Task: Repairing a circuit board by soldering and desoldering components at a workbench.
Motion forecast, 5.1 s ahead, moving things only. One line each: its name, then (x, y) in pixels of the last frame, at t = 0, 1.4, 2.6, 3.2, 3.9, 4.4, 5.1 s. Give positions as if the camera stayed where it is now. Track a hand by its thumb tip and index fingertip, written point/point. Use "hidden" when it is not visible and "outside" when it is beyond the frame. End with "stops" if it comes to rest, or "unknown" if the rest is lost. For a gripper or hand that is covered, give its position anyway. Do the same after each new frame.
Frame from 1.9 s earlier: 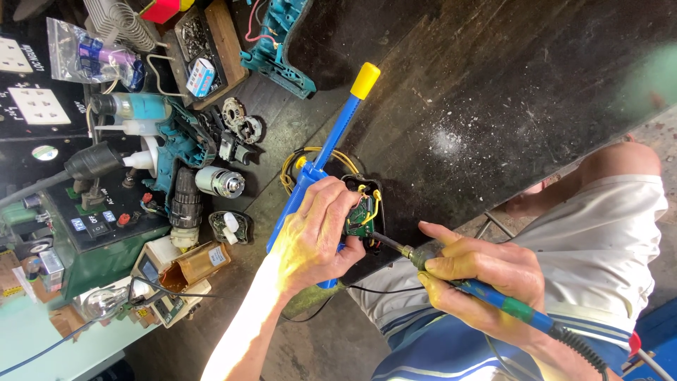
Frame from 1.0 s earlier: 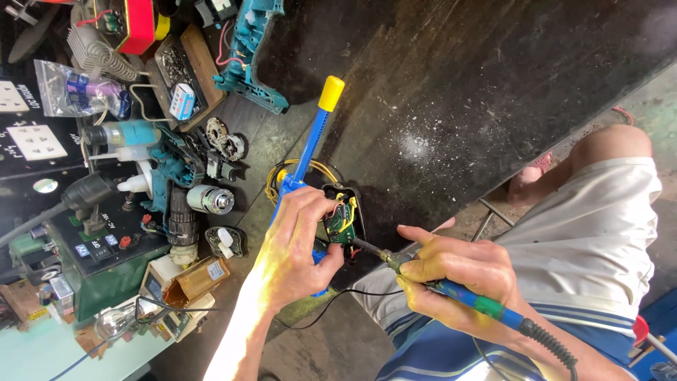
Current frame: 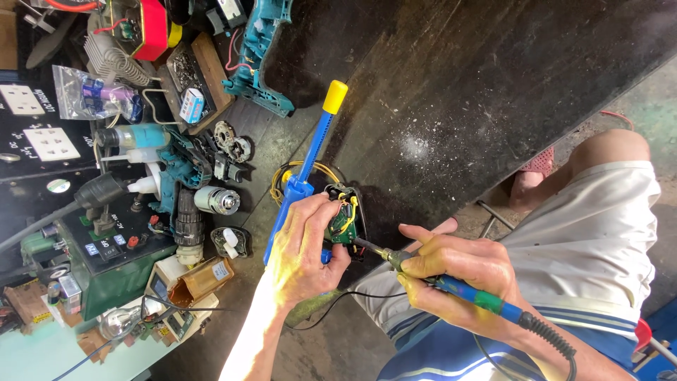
blue-handled soldering iron: (447, 283) (463, 283) (460, 282) (459, 282) (481, 273) (485, 253) (422, 248)
small green circuit board: (342, 222) (346, 226) (348, 226) (349, 226) (353, 226) (354, 225) (361, 224)
black plastic housing: (352, 218) (352, 218) (352, 218) (352, 218) (352, 218) (352, 218) (363, 227)
left hand: (331, 240)/(336, 202) (335, 244)/(340, 205) (338, 246)/(342, 207) (344, 241)/(343, 206) (355, 243)/(343, 206) (358, 245)/(346, 208) (363, 243)/(351, 206)
right hand: (400, 281)/(412, 274) (414, 282)/(424, 276) (410, 274)/(419, 271) (409, 273)/(420, 272) (427, 272)/(440, 268) (472, 265)/(448, 252) (390, 264)/(409, 263)

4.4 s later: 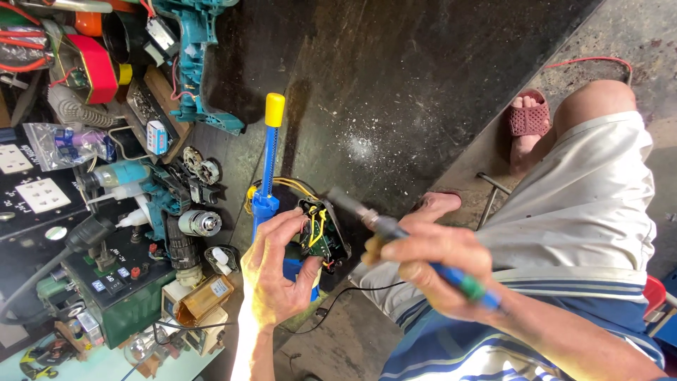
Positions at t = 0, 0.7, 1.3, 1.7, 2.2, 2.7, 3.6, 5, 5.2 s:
blue-handled soldering iron: (421, 254) (385, 246) (381, 249) (388, 243) (360, 244) (352, 224) (404, 230) (357, 264) (351, 261)
small green circuit board: (313, 235) (320, 232) (317, 236) (301, 249) (292, 264) (283, 269) (280, 263) stops
black plastic housing: (327, 231) (332, 231) (330, 233) (322, 232) (309, 242) (310, 244) (304, 246) (309, 236) (309, 238)
left hand: (319, 254)/(302, 219) (324, 251)/(308, 216) (318, 259)/(301, 222) (310, 268)/(283, 239) (301, 279)/(273, 255) (296, 275)/(266, 257) (291, 273)/(267, 249) (296, 277)/(255, 251) (295, 277)/(258, 254)
right hand: (409, 269)/(385, 257) (355, 267)/(371, 265) (361, 271)/(361, 263) (352, 263)/(371, 261) (341, 264)/(342, 269) (320, 243)/(319, 251) (365, 238)/(379, 247) (312, 274)/(334, 281) (307, 274)/(326, 283)

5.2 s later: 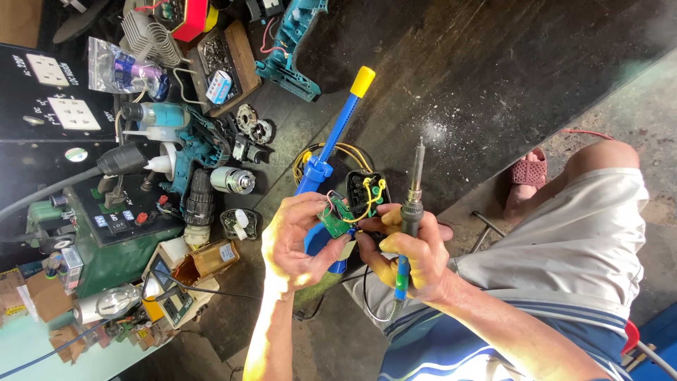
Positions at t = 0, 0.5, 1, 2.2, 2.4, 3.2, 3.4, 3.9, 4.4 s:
blue-handled soldering iron: (409, 228) (468, 229) (518, 221) (442, 211) (434, 205) (511, 207) (509, 216) (490, 246) (455, 255)
small green circuit board: (336, 216) (334, 203) (341, 198) (342, 219) (343, 219) (355, 190) stops
blue battery pack: (327, 246) (327, 246) (327, 246) (327, 246) (327, 246) (327, 246) (327, 246) (342, 241) (343, 242)
left hand: (347, 236)/(320, 204) (340, 227)/(316, 189) (348, 219)/(331, 180) (351, 240)/(334, 204) (350, 239)/(334, 204) (351, 206)/(351, 169) (350, 210)/(345, 169) (369, 220)/(353, 219) (360, 221)/(354, 226)
right hand: (359, 235)/(385, 242) (414, 239)/(440, 244) (469, 224)/(492, 238) (381, 221)/(416, 220) (374, 215)/(407, 214) (458, 229)/(483, 220) (482, 226)/(485, 225) (469, 252)/(468, 234) (418, 249)/(430, 236)

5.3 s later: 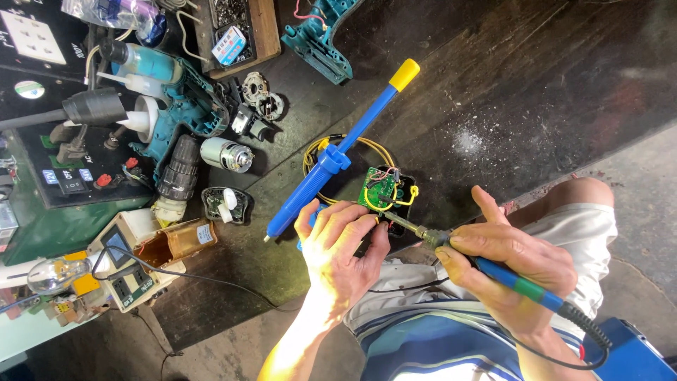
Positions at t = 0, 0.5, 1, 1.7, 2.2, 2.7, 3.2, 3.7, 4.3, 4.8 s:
blue-handled soldering iron: (478, 262) (474, 262) (490, 264) (504, 266) (509, 263) (516, 255) (520, 261) (500, 236) (453, 195) (485, 208)
small green circuit board: (380, 189) (380, 189) (380, 189) (380, 189) (380, 189) (380, 189) (380, 189) (380, 189) (369, 173) (382, 199)
black plastic housing: (392, 207) (392, 207) (392, 207) (392, 207) (392, 207) (392, 207) (392, 207) (392, 207) (393, 201) (391, 230)
blue battery pack: (328, 228) (330, 226) (339, 239) (330, 235) (319, 276) (231, 285) (191, 322) stops
left hand: (380, 218)/(379, 223) (381, 218)/(381, 224) (373, 233)/(366, 236) (368, 288)/(361, 261) (336, 296)/(302, 268) (249, 297)/(209, 288) (210, 318)/(172, 324) (358, 260)/(325, 232) (371, 202)/(358, 190) (387, 284)/(327, 234)
right hand: (439, 245)/(459, 243) (437, 253)/(455, 244) (455, 254)/(471, 243) (478, 260)/(487, 249) (493, 259)/(499, 249) (507, 251)/(514, 243) (518, 260)/(523, 258) (451, 234)/(469, 241) (407, 196)/(424, 191) (432, 211)/(465, 203)

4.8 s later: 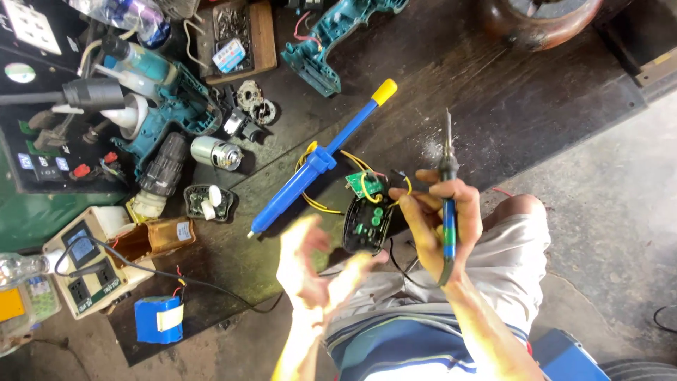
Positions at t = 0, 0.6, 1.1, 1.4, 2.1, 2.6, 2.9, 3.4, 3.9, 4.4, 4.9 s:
blue-handled soldering iron: (449, 196) (407, 224) (402, 212) (414, 225) (400, 218) (389, 240) (393, 248) (395, 256) (388, 246) (382, 250) (503, 240)
small green circuit board: (366, 185) (350, 231) (350, 245) (358, 237) (346, 225) (354, 231) (363, 226) (365, 229) (347, 229) (337, 231) (329, 220)
black plastic housing: (368, 223) (330, 259) (336, 259) (327, 257) (317, 252) (317, 253) (317, 261) (331, 251) (329, 249) (323, 259) (317, 253)
left hand: (369, 259)/(317, 216) (326, 273)/(307, 252) (329, 287)/(333, 279) (322, 275)/(320, 272) (312, 265)/(286, 249) (312, 264)/(283, 246) (308, 269)/(281, 248) (336, 264)/(319, 238) (346, 247)/(337, 215) (336, 249)/(323, 223) (327, 235)/(313, 219)
right hand: (406, 200)/(433, 192) (365, 244)/(391, 232) (351, 231)/(386, 208) (375, 245)/(395, 225) (364, 235)/(386, 224) (373, 238)/(376, 256) (379, 243)/(379, 261) (386, 246)/(382, 266) (367, 238)/(373, 261) (360, 247)/(365, 264) (466, 232)/(483, 247)

